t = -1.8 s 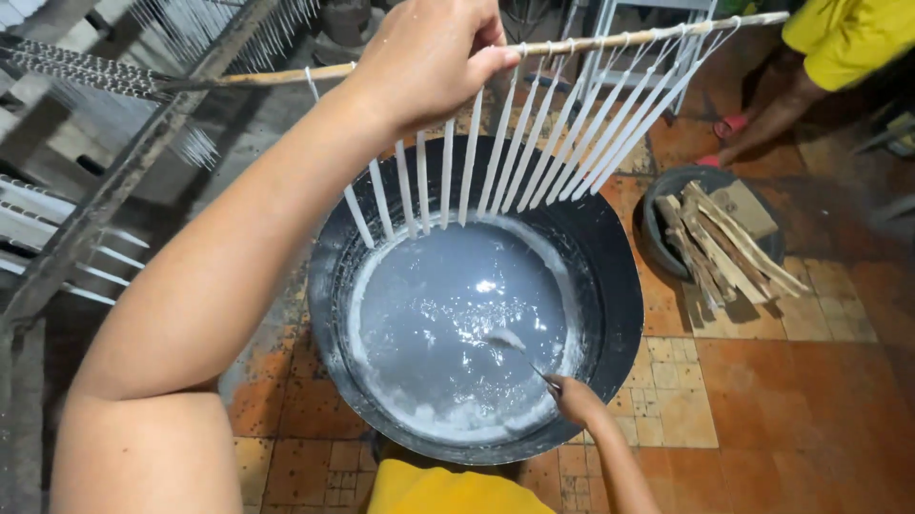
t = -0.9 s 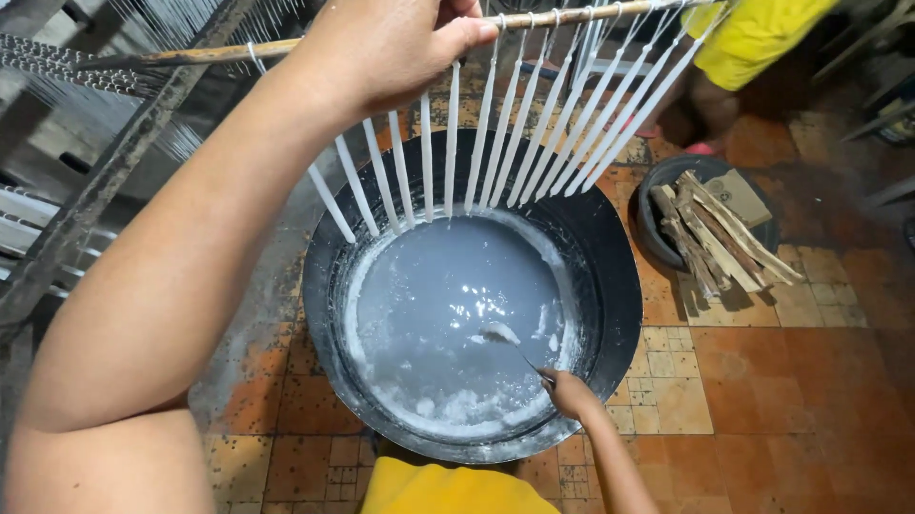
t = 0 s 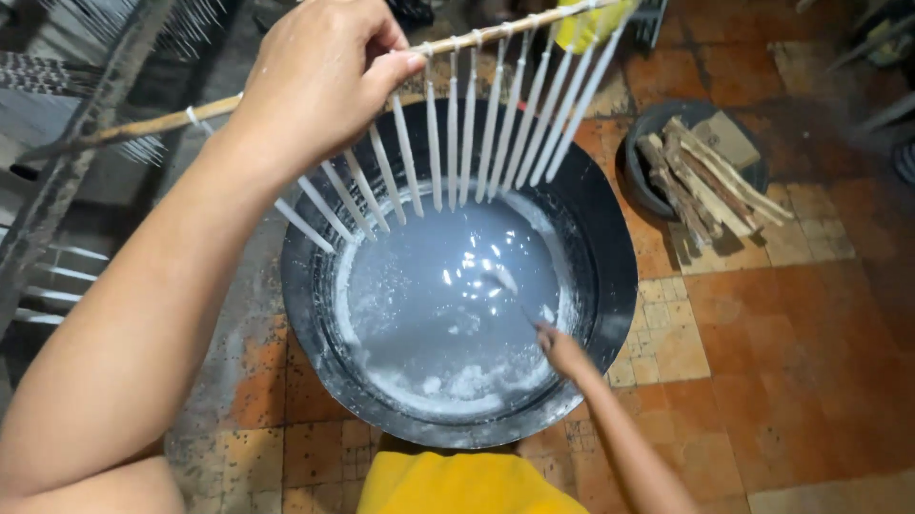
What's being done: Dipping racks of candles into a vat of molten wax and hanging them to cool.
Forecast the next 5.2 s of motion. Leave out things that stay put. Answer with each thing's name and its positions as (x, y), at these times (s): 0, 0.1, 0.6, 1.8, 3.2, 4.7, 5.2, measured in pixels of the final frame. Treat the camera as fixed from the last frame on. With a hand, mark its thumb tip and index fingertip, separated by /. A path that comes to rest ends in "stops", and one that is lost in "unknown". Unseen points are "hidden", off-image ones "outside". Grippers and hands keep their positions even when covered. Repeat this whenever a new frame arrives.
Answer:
wooden rod of white candles: (407, 128) (404, 131) (376, 124) (439, 226) (463, 221) hidden hidden
wax-coated metal ladle: (519, 303) (518, 276) (464, 259) (507, 321) (523, 314) (433, 313) (346, 323)
left hand: (419, 58)/(395, 66) (409, 66)/(388, 74) (374, 108)/(357, 110) (433, 238)/(429, 238) (452, 208)/(438, 209) unknown
right hand: (539, 333)/(534, 323) (536, 306)/(532, 294) (472, 272)/(465, 260) (539, 341)/(536, 345) (549, 342)/(541, 332) (459, 361)/(448, 367) (345, 395)/(353, 404)

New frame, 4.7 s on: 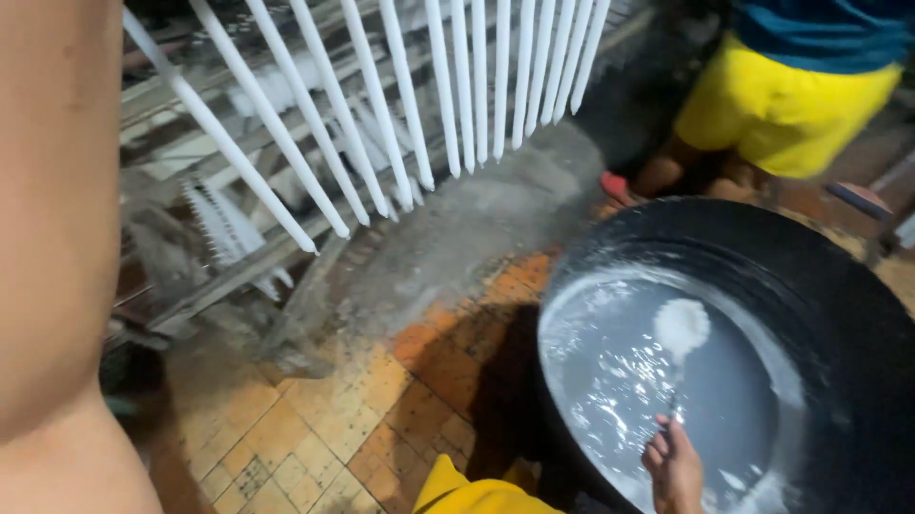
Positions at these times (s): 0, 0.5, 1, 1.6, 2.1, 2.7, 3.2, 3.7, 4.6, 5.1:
wooden rod of white candles: hidden hidden hidden (249, 111) (318, 148) (343, 161) (344, 158) (355, 159) stops
wax-coated metal ladle: (678, 364) (628, 312) (515, 203) (459, 135) (430, 135) (424, 142) (423, 140) (404, 135) (294, 167) (329, 152)
wooden rod of white candles: hidden hidden hidden (211, 169) (211, 169) (211, 169) (211, 169) (211, 169) (196, 195) (178, 148)
right hand: (675, 419)/(657, 417) (581, 362)/(580, 375) (500, 266)/(504, 279) (456, 181)/(459, 190) (434, 179)/(441, 186) (427, 179)/(435, 185) (425, 177)/(433, 183) (409, 172)/(416, 178) (305, 203)/(312, 209) (331, 203)/(332, 214)

